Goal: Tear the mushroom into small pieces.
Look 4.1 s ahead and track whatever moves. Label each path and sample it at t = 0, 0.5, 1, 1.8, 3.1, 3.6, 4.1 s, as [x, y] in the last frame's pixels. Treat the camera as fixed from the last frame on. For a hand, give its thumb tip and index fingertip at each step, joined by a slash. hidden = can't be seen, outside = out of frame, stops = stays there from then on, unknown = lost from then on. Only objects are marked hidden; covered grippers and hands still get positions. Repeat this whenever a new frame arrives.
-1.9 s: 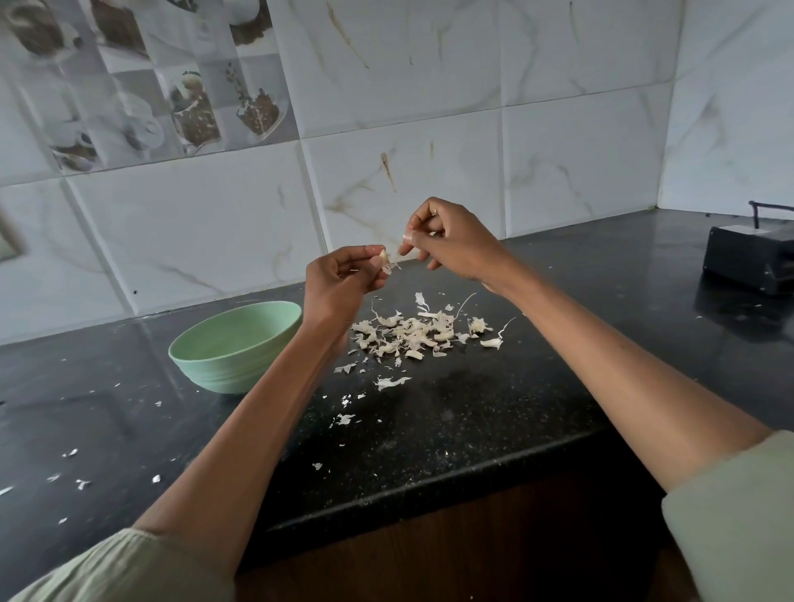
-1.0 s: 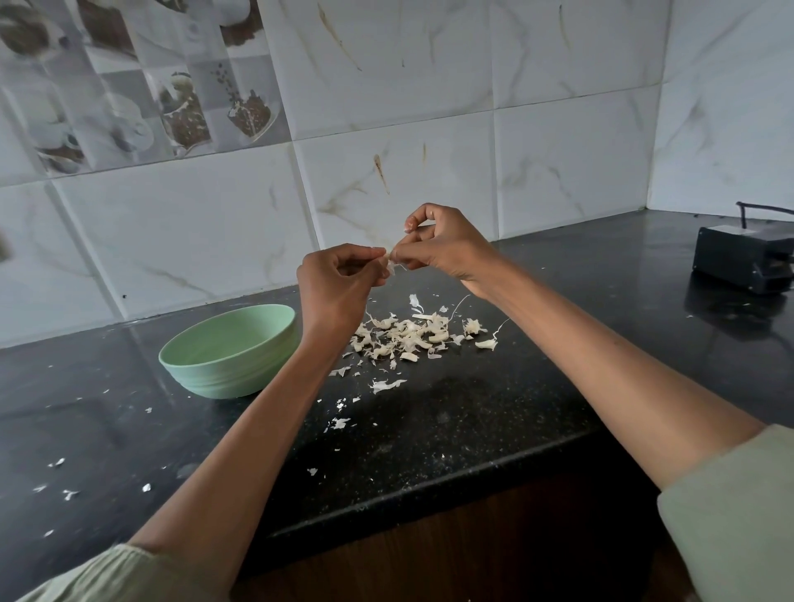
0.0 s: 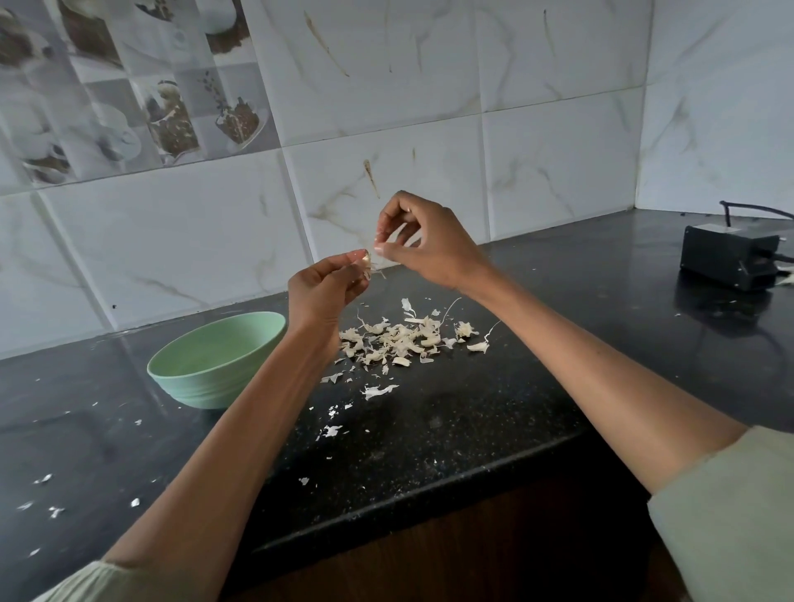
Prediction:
small pale mushroom piece: [366, 263] [366, 266] [372, 275] [379, 272] [369, 262] [381, 243] [378, 249]
left hand: [364, 265]/[363, 263] [366, 265]/[353, 260] [370, 272]/[358, 265] [374, 271]/[352, 253] [355, 257]/[366, 279] [385, 297]/[397, 296] [384, 303]/[390, 302]
right hand: [381, 248]/[389, 233] [376, 266]/[380, 251] [390, 273]/[386, 262] [385, 237]/[394, 239] [380, 252]/[384, 277] [385, 236]/[392, 262] [383, 243]/[388, 268]

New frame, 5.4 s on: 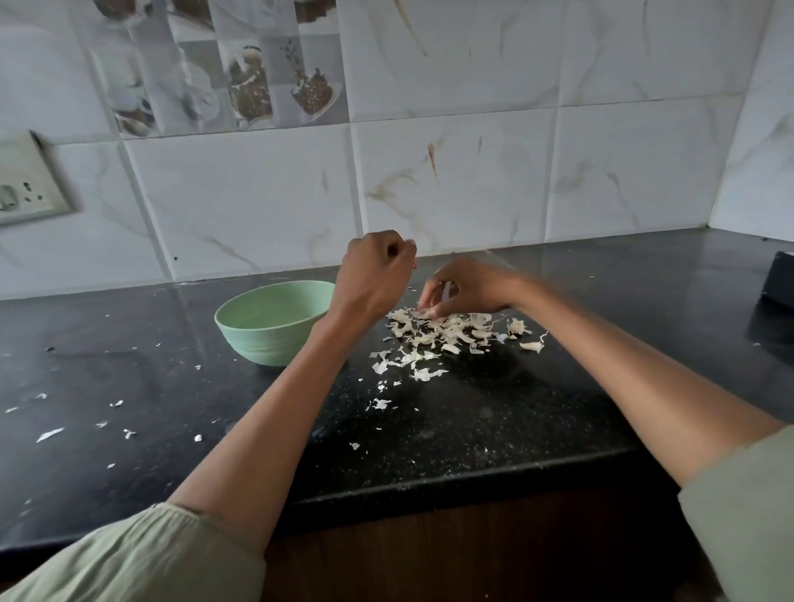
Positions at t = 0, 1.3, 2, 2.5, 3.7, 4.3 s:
thin pale mushroom scrap: hidden [434, 260] [449, 270] [468, 281] hidden hidden
left hand: [408, 245]/[414, 271] [429, 277]/[423, 263] [440, 287]/[436, 270] [439, 293]/[445, 283] [436, 292]/[448, 293] [437, 293]/[451, 293]
right hand: [429, 318]/[422, 310] [435, 260]/[436, 258] [444, 270]/[449, 278] [474, 284]/[472, 291] [476, 304]/[486, 305] [475, 296]/[488, 304]

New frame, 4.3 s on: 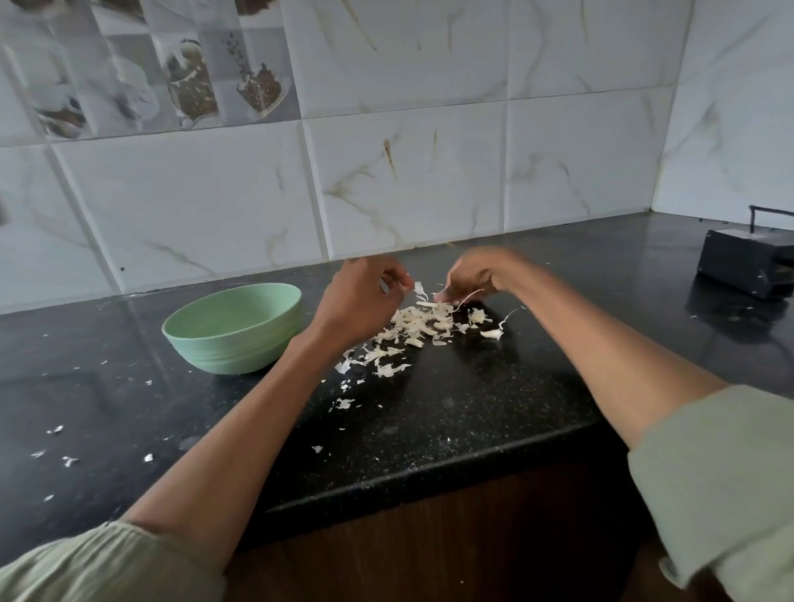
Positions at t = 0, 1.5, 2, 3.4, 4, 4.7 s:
small pale mushroom piece: [439, 298] [394, 248] [392, 255] [397, 234] [385, 237] [389, 239]
left hand: [398, 289]/[411, 287] [395, 247]/[389, 253] [393, 256]/[390, 247] [400, 246]/[393, 238] [384, 242]/[380, 230] [383, 244]/[387, 240]
right hand: [436, 289]/[449, 296] [409, 255]/[399, 247] [428, 290]/[422, 278] [408, 231]/[405, 231] [414, 244]/[411, 237] [396, 237]/[394, 224]

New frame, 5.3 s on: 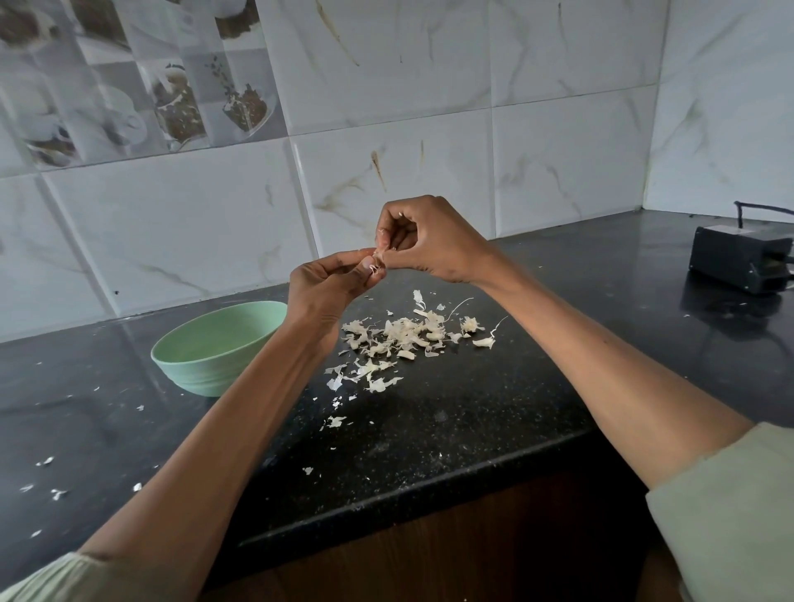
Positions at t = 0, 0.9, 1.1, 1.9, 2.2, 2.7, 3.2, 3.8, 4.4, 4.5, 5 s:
small pale mushroom piece: [375, 261] [370, 257] [372, 261] [375, 263] [373, 260] [358, 248] [366, 253] [375, 255] stops
left hand: [372, 267]/[375, 263] [359, 270]/[363, 254] [363, 271]/[366, 259] [370, 268]/[373, 256] [368, 265]/[372, 254] [353, 257]/[355, 248] [361, 259]/[366, 247] [371, 259]/[367, 251] [370, 261]/[367, 253] [371, 262]/[370, 252] [373, 270]/[371, 257]

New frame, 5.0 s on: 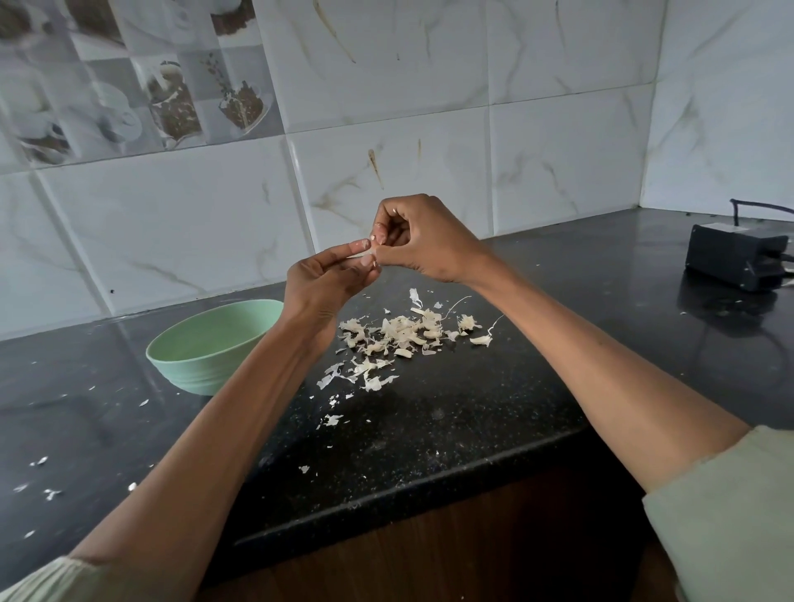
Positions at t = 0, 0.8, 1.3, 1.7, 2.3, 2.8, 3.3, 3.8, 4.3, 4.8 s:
small pale mushroom piece: [371, 254] [362, 254] [347, 250] [352, 258] [359, 268] [365, 268] [370, 259] [375, 250] [373, 253] hidden
left hand: [370, 268]/[368, 255] [358, 261]/[358, 250] [349, 248]/[342, 243] [339, 229]/[326, 235] [331, 251]/[325, 244] [342, 261]/[350, 256] [360, 265]/[357, 254] [376, 245]/[361, 254] [377, 265]/[377, 266] [345, 253]/[350, 261]
right hand: [375, 258]/[384, 247] [369, 264]/[383, 257] [351, 251]/[372, 284] [343, 257]/[351, 293] [362, 259]/[370, 267] [376, 259]/[397, 286] [372, 241]/[403, 273] [390, 233]/[372, 251] [365, 214]/[365, 276] [356, 245]/[359, 277]

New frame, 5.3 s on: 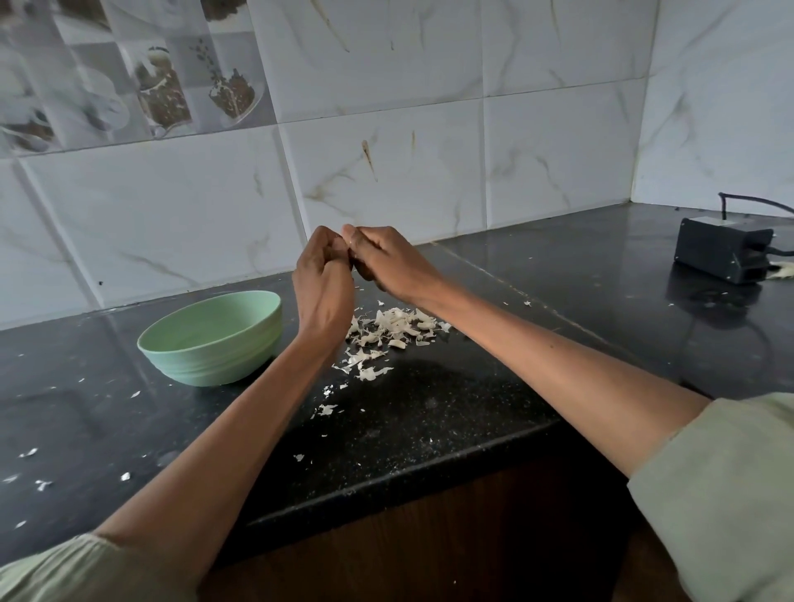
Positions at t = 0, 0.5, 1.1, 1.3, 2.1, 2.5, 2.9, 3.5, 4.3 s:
small pale mushroom piece: hidden hidden [339, 242] [345, 242] hidden hidden [365, 244] [367, 241] [358, 244]
left hand: [337, 273]/[344, 265] [325, 264]/[334, 260] [324, 263]/[335, 258] [331, 248]/[341, 251] [344, 269]/[339, 300] [364, 265]/[357, 273] [355, 242]/[356, 244] [368, 242]/[362, 242] [352, 246]/[355, 255]
right hand: [350, 229]/[364, 264] [344, 227]/[354, 271] [346, 228]/[368, 261] [350, 236]/[364, 264] [347, 254]/[362, 261] [355, 253]/[362, 253] [367, 236]/[365, 233] [367, 236]/[375, 232] [366, 244]/[359, 240]

